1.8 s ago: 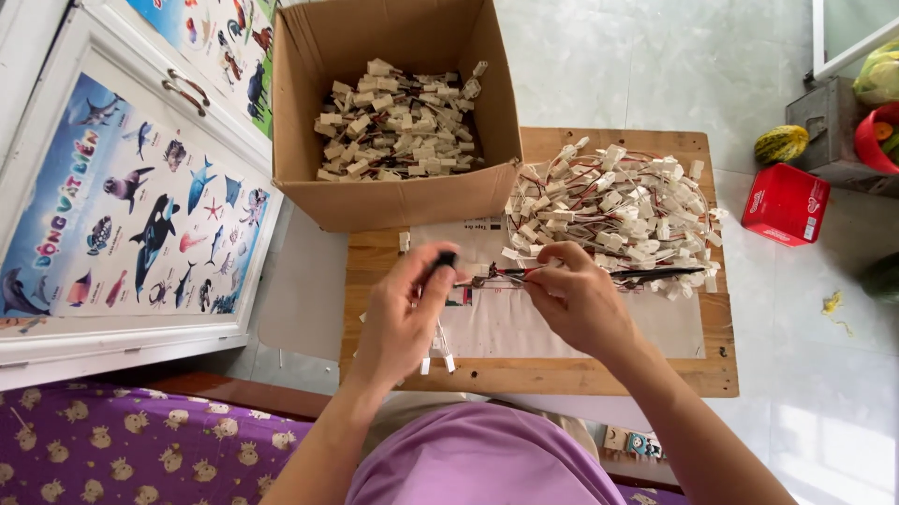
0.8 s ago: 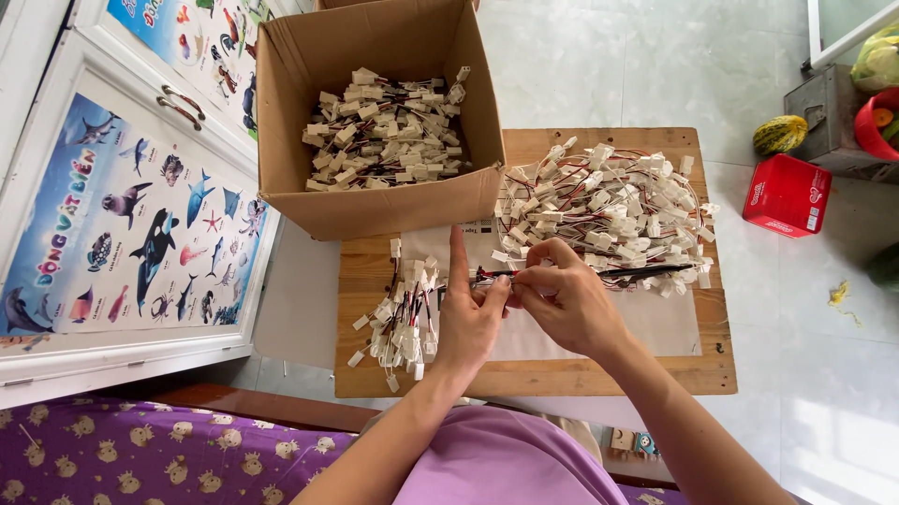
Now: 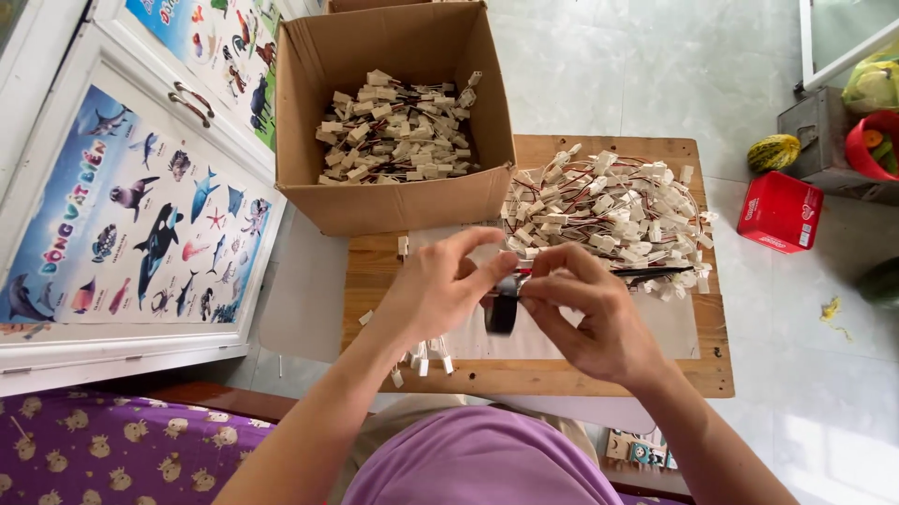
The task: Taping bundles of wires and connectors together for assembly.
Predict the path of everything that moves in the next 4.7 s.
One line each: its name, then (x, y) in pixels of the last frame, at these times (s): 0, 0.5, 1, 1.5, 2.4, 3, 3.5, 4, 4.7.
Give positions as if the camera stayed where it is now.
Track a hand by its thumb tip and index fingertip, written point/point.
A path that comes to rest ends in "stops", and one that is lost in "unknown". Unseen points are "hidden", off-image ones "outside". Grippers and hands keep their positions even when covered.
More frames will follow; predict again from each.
black electrical tape roll: (501, 307) (543, 300) (521, 316) (506, 298) (478, 357) (461, 269) (375, 269) (408, 252) (500, 300)
wire bundle with white connectors: (520, 281) (557, 287) (533, 289) (516, 302) (556, 323) (497, 315) (414, 325) hidden hidden
wire bundle with white connectors: hidden hidden hidden hidden hidden hidden hidden (534, 267) (512, 274)
left hand: (508, 262)/(489, 238) (540, 320)/(511, 257) (480, 297)/(501, 258) (508, 325)/(506, 265) (495, 325)/(506, 333) (492, 286)/(469, 253) (413, 272)/(378, 253) (433, 256)/(413, 235) (503, 305)/(449, 236)
right hand: (531, 304)/(520, 292) (561, 284)/(550, 284) (528, 316)/(517, 321) (523, 318)/(519, 323) (546, 309)/(538, 309) (499, 322)/(485, 320) (583, 219)/(567, 217) (535, 274)/(519, 258) (522, 284)/(517, 275)

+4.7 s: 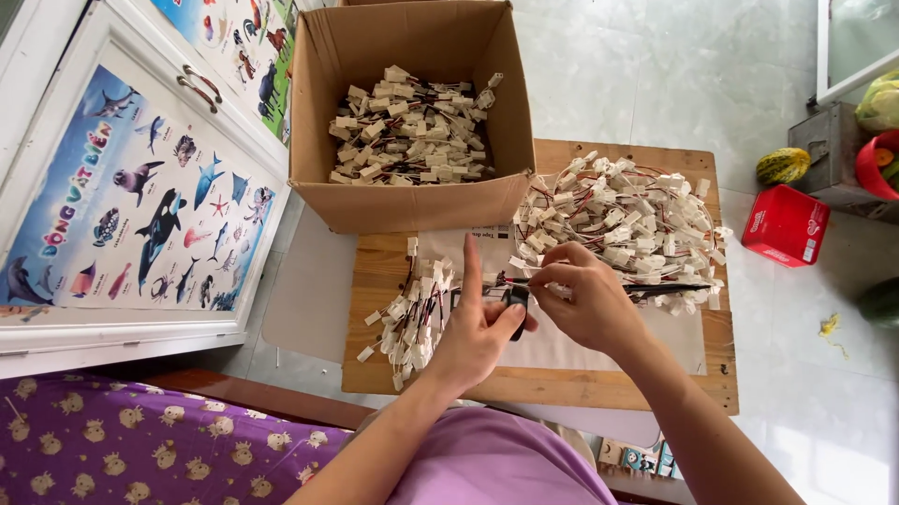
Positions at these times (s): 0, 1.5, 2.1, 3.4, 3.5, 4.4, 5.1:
black electrical tape roll: (515, 310) (540, 264) (552, 276) (476, 313) (479, 301) (406, 271) (472, 262)
wire bundle with white connectors: (528, 283) (541, 292) (540, 306) (510, 326) (502, 339) (433, 331) hidden
left hand: (519, 315)/(466, 242) (544, 262)/(524, 204) (514, 320)/(524, 303) (482, 310)/(490, 304) (484, 301)/(481, 274) (435, 269)/(406, 253) (498, 271)/(481, 242)
right hand: (537, 293)/(531, 285) (551, 310)/(547, 300) (550, 313)/(537, 306) (520, 332)/(512, 320) (512, 343)/(497, 336) (566, 255)/(563, 249) (516, 274)/(511, 270)

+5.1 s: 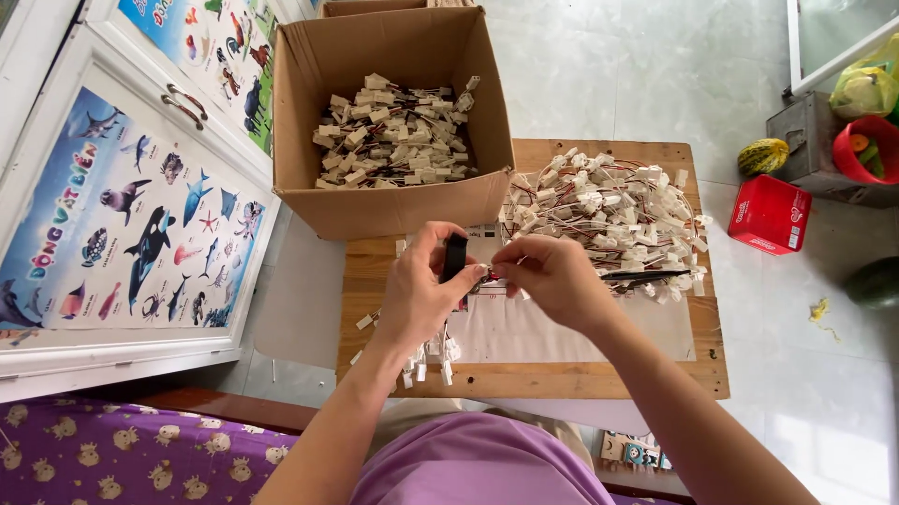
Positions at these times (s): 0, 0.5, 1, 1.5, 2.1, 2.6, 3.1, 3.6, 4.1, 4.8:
black electrical tape roll: (454, 258) (457, 286) (507, 309) (507, 310) (520, 262) (526, 275) (517, 304) (496, 323) (489, 374) (465, 266)
wire bundle with white connectors: (506, 269) (510, 279) (518, 284) (517, 283) (520, 291) (529, 289) (525, 300) (510, 307) (511, 349) (503, 309)
left hand: (480, 265)/(461, 238) (460, 288)/(465, 259) (511, 294)/(451, 235) (506, 284)/(461, 230) (529, 255)/(505, 203) (513, 311)/(504, 293) (523, 327)/(510, 258) (516, 324)/(514, 277) (504, 328)/(513, 340) (499, 280)/(482, 248)
right hand: (499, 268)/(494, 264) (515, 289)/(514, 280) (524, 297)/(518, 287) (522, 297)/(520, 287) (528, 303)/(518, 291) (552, 297)/(541, 296) (542, 307)/(532, 306) (516, 311)/(511, 296) (525, 342)/(515, 330) (503, 322)/(502, 324)

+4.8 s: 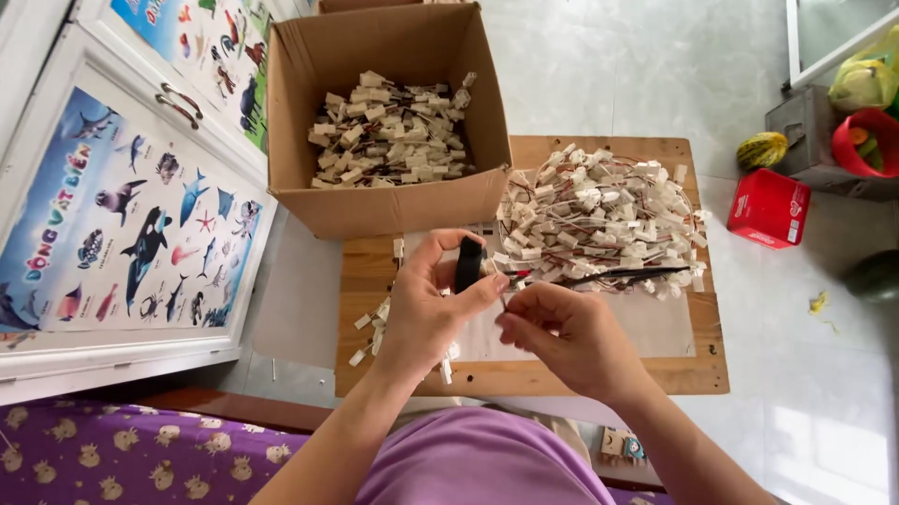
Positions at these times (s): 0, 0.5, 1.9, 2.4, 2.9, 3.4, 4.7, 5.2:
black electrical tape roll: (468, 265) (425, 274) (448, 270) (514, 312) (511, 309) (515, 303) (511, 290) (490, 318)
wire bundle with white connectors: (506, 309) (470, 338) hidden hidden hidden hidden hidden hidden
wire bundle with white connectors: hidden hidden (510, 276) (524, 280) (521, 283) (525, 275) (504, 291) (506, 300)
left hand: (502, 279)/(485, 247) (457, 283)/(434, 257) (477, 279)/(458, 250) (514, 306)/(455, 244) (512, 289)/(461, 230) (500, 277)/(465, 229) (486, 284)/(500, 244) (507, 327)/(505, 274)
right hand: (505, 322)/(504, 323) (501, 310)/(477, 297) (526, 284)/(528, 276) (532, 296)/(526, 283) (534, 297)/(523, 283) (533, 286)/(529, 274) (517, 304)/(504, 289) (509, 313)/(519, 299)

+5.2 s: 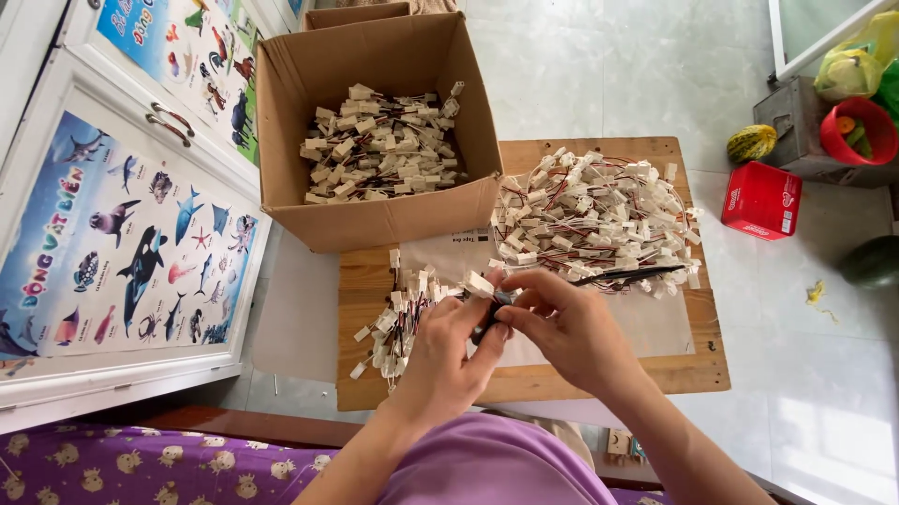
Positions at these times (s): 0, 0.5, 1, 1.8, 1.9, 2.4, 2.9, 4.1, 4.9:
black electrical tape roll: (489, 320) (475, 376) (456, 282) (381, 290) (379, 280) (449, 257) (446, 291) (512, 296) (531, 302)
wire bundle with white connectors: (503, 302) (489, 346) (493, 318) (415, 339) hidden hidden hidden hidden hidden
wire bundle with white connectors: hidden hidden hidden hidden hidden (513, 263) (513, 282) (526, 276) (542, 278)
left hand: (505, 328)/(501, 275) (486, 330)/(494, 334) (487, 292)/(470, 265) (419, 288)/(389, 273) (415, 280)/(385, 266) (478, 264)/(462, 240) (460, 299)/(464, 276) (475, 284)/(448, 239) (528, 313)/(514, 284)
right hand: (507, 314)/(516, 299) (501, 337)/(493, 321) (500, 317)/(488, 321) (552, 236)/(544, 228) (557, 227)/(550, 220) (514, 273)/(504, 267) (522, 296)/(521, 290) (535, 284)/(530, 279) (547, 277)/(536, 283)

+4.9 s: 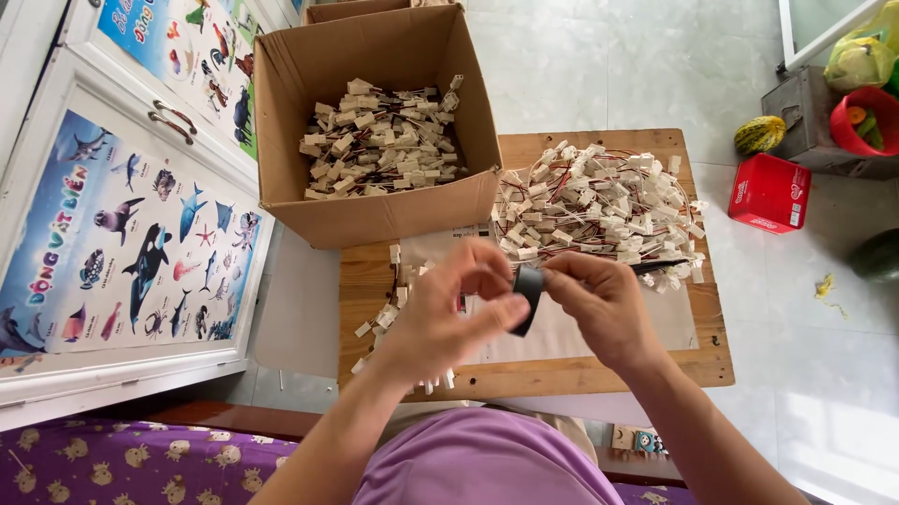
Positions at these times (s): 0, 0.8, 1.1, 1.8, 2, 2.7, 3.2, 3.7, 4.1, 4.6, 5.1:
black electrical tape roll: (525, 300) (497, 298) (503, 323) (469, 289) (457, 275) (391, 284) (465, 245) (437, 271) (436, 275) (501, 318) (502, 314)
wire bundle with white connectors: (538, 276) (511, 301) (504, 307) (502, 300) (491, 314) (418, 333) hidden hidden hidden hidden hidden
wire bundle with white connectors: hidden hidden hidden hidden hidden hidden (584, 211) (493, 279) (497, 280) (510, 285) (509, 286)
left hand: (521, 311)/(509, 282) (514, 319)/(501, 266) (497, 329)/(498, 274) (473, 288)/(471, 265) (487, 283)/(472, 259) (419, 292)/(393, 270) (502, 246)/(479, 224) (470, 277)/(451, 259) (465, 278)/(448, 262) (504, 307)/(439, 247) (503, 292)/(444, 236)
right hand: (544, 275)/(533, 281) (528, 304)/(522, 320) (507, 316)/(501, 297) (514, 308)/(498, 309) (496, 323)/(492, 320) (543, 202)/(531, 193) (575, 218)/(567, 202) (500, 287)/(495, 278) (501, 285)/(502, 279) (520, 297)/(511, 288) (520, 299)/(508, 291)

